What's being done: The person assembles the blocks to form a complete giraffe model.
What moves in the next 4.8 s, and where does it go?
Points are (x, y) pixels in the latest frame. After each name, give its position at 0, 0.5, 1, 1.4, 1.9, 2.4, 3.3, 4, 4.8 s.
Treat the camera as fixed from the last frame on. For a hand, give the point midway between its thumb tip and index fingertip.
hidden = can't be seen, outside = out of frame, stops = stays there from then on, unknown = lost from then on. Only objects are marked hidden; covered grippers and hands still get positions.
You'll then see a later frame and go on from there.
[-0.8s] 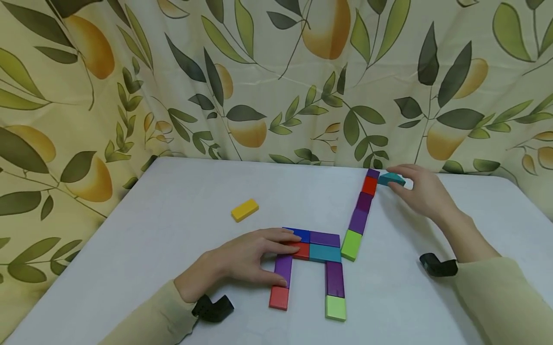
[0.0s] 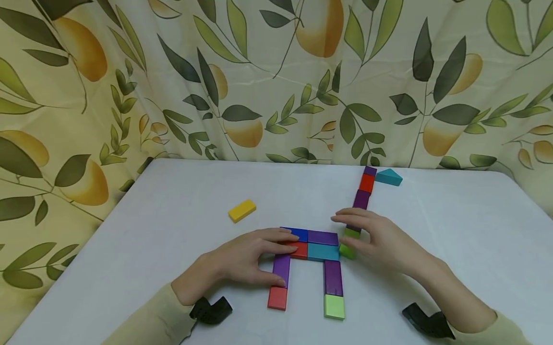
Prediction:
yellow rectangular block: (242, 210) (242, 210) (242, 210) (242, 210) (243, 210) (242, 210) (252, 229) (260, 240) (263, 241)
left hand: (301, 265) (302, 264) (301, 260) (282, 225) (259, 209) (254, 211) (262, 233) (270, 244) (272, 246)
right hand: (344, 230) (332, 261) stops

